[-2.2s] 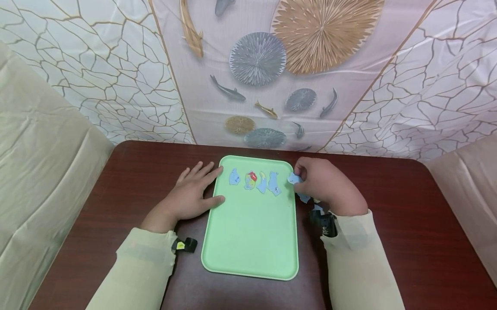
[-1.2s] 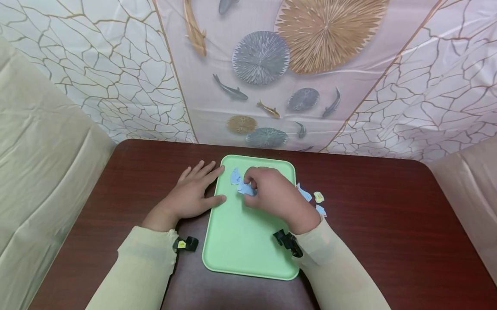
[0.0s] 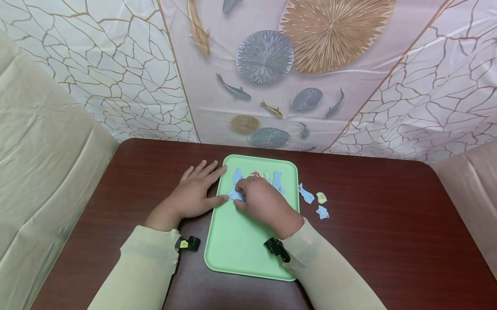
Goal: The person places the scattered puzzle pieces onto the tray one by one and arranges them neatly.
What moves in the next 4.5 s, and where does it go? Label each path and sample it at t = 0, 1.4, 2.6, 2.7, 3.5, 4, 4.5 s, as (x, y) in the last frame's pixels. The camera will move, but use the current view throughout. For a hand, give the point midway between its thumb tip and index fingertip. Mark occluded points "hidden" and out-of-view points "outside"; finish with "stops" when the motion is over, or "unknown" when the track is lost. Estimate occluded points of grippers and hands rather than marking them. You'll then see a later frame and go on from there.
blue puzzle piece with red dot: (306, 195) hidden hidden hidden (303, 189) (305, 182) (286, 183)
right hand: (241, 196) (269, 189) (312, 189) (314, 189) (310, 190) (313, 186) (291, 184)

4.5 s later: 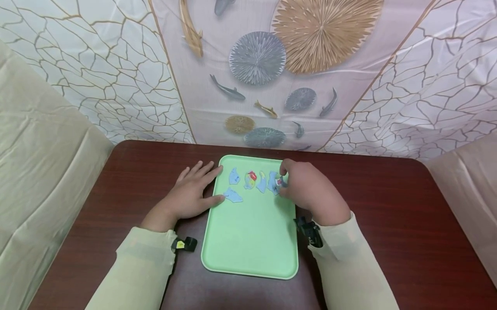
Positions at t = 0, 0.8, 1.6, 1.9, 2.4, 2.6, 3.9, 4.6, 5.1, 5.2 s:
blue puzzle piece with red dot: (282, 183) (257, 187) (249, 196) (248, 197) (249, 197) (249, 197) (254, 201) stops
right hand: (287, 183) (262, 188) (255, 198) (255, 198) (254, 198) (254, 199) (267, 190) (299, 184) (319, 192) (321, 193)

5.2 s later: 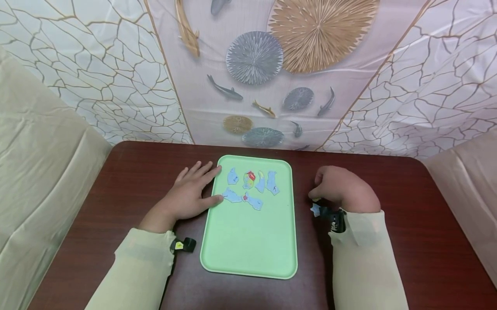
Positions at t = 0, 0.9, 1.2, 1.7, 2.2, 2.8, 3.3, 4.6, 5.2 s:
small yellow puzzle piece: (315, 200) (311, 189) (310, 186) (295, 182) (277, 191) (266, 200) (267, 200) (269, 204) (269, 204)
right hand: (319, 193) (320, 195) (319, 189) (302, 184) (286, 194) (277, 202) (278, 203) (288, 192) (317, 198)

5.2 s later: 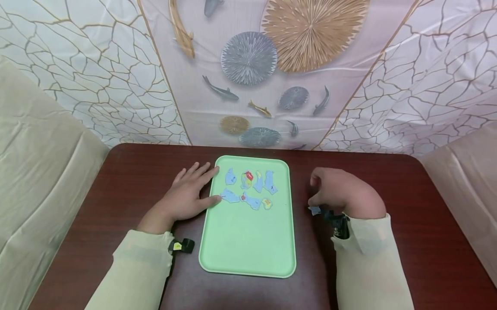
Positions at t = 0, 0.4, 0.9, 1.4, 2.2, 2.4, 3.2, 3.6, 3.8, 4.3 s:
small light blue puzzle piece: (315, 210) hidden hidden hidden (296, 184) (287, 186) (276, 197) (275, 198) (276, 199) (280, 205)
right hand: (314, 197) (316, 204) (317, 203) (315, 199) (297, 185) (291, 188) (283, 194) (284, 193) (284, 193) (283, 188)

